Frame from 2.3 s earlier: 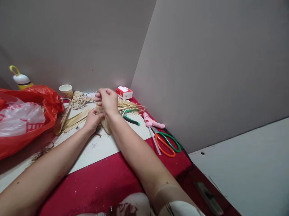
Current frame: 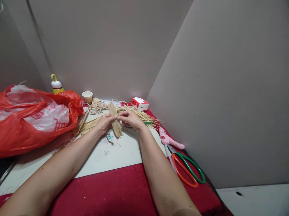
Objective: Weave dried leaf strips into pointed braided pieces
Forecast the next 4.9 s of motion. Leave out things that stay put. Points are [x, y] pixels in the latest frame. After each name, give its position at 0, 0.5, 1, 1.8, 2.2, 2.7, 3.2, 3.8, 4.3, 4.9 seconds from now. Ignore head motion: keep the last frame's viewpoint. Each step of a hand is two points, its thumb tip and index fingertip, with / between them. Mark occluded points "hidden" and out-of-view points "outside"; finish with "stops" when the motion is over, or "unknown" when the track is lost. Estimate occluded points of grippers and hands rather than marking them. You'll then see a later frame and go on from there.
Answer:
thin husk strip: hidden hidden hidden hidden hidden hidden [146, 102] [139, 109] [133, 115] hidden

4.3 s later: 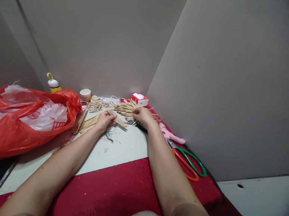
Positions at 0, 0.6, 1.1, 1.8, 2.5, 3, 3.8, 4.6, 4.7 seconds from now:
wide dried corn husk: [117, 119] [119, 117] [121, 119] [116, 117] [119, 117] [120, 119] [115, 115] [142, 99] [137, 106]
left hand: [119, 116]/[114, 115] [120, 116]/[117, 117] [120, 116]/[117, 118] [117, 114]/[114, 115] [120, 116]/[117, 117] [121, 117]/[118, 118] [115, 113]/[112, 113] [99, 111]/[97, 110] [95, 117]/[94, 115]
right hand: [135, 115]/[132, 113] [119, 117]/[121, 118] [122, 116]/[123, 118] [143, 107]/[142, 106] [119, 117]/[120, 118] [123, 116]/[122, 117] [142, 104]/[139, 101] [144, 100]/[142, 99] [140, 105]/[139, 102]

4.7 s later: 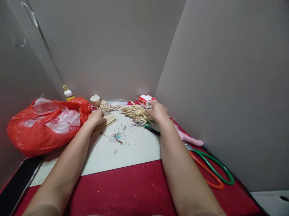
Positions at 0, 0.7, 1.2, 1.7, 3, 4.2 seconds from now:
pointed dried corn husk: hidden hidden [116, 121] [123, 107] [116, 120] [113, 128]
left hand: [105, 120]/[104, 118] [95, 116]/[95, 113] [117, 111]/[115, 106] [114, 106]/[114, 115] [118, 115]/[116, 116] [120, 112]/[116, 115]
right hand: [148, 106]/[147, 103] [129, 107]/[129, 111] [116, 112]/[118, 114] [122, 108]/[125, 107] [120, 114]/[123, 114] [117, 117]/[120, 117]

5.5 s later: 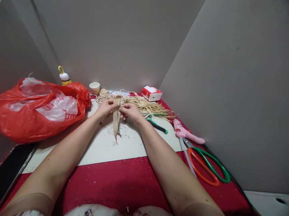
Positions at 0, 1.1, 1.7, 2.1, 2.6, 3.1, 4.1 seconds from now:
pointed dried corn husk: [116, 117] [119, 114] [105, 100] [105, 109] [116, 108] [110, 110] [99, 103]
thin husk strip: hidden hidden [157, 93] [178, 81] [135, 92] [148, 99] hidden
left hand: [120, 104]/[116, 107] [122, 107]/[117, 108] [110, 99]/[107, 99] [113, 93]/[111, 98] [130, 105]/[123, 106] [121, 101]/[114, 103] [99, 89]/[105, 91]
right hand: [118, 110]/[120, 111] [121, 108]/[124, 108] [162, 86]/[162, 90] [183, 73]/[181, 77] [134, 86]/[137, 89] [155, 92]/[153, 92] [106, 126]/[103, 127]

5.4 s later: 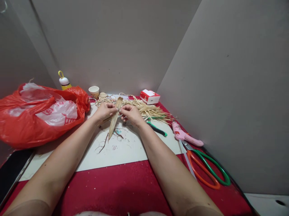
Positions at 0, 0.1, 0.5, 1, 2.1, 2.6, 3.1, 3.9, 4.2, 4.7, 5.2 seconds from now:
pointed dried corn husk: [115, 117] [115, 118] [118, 112] [105, 107] [120, 116] [121, 117] [121, 117] [109, 102] [114, 105] [123, 111] [123, 117]
thin husk strip: hidden hidden hidden hidden hidden hidden hidden [160, 94] [198, 76] hidden hidden
left hand: [120, 110]/[117, 111] [121, 111]/[118, 112] [118, 106]/[115, 107] [107, 100]/[105, 100] [123, 110]/[120, 109] [122, 111]/[119, 111] [122, 112]/[119, 112] [113, 102]/[111, 103] [111, 102]/[110, 102] [123, 109]/[120, 108] [123, 111]/[120, 110]
right hand: [117, 110]/[121, 112] [117, 111]/[121, 112] [124, 109]/[126, 109] [199, 77]/[194, 79] [121, 111]/[123, 111] [121, 111]/[123, 112] [121, 112]/[124, 113] [163, 92]/[164, 92] [186, 85]/[183, 83] [122, 108]/[124, 109] [123, 110]/[124, 111]

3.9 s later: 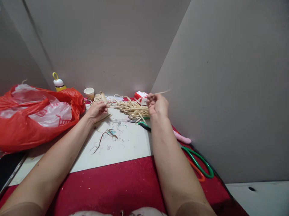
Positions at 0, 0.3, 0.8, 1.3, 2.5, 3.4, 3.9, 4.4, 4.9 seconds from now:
pointed dried corn husk: [104, 103] [109, 106] [117, 112] [117, 118] [112, 109] [117, 115] [107, 104] [107, 105] [129, 93]
thin husk strip: [151, 95] [182, 80] hidden hidden hidden hidden hidden hidden hidden
left hand: [108, 104]/[106, 104] [106, 103]/[105, 103] [117, 110]/[114, 109] [117, 112]/[114, 111] [110, 106]/[107, 106] [117, 112]/[114, 110] [108, 105]/[105, 104] [109, 105]/[105, 104] [110, 104]/[109, 101]
right hand: [154, 94]/[155, 94] [173, 87]/[170, 86] [116, 109]/[118, 110] [117, 111]/[118, 112] [155, 96]/[155, 96] [118, 111]/[118, 112] [148, 95]/[148, 95] [142, 99]/[142, 99] [133, 97]/[131, 96]

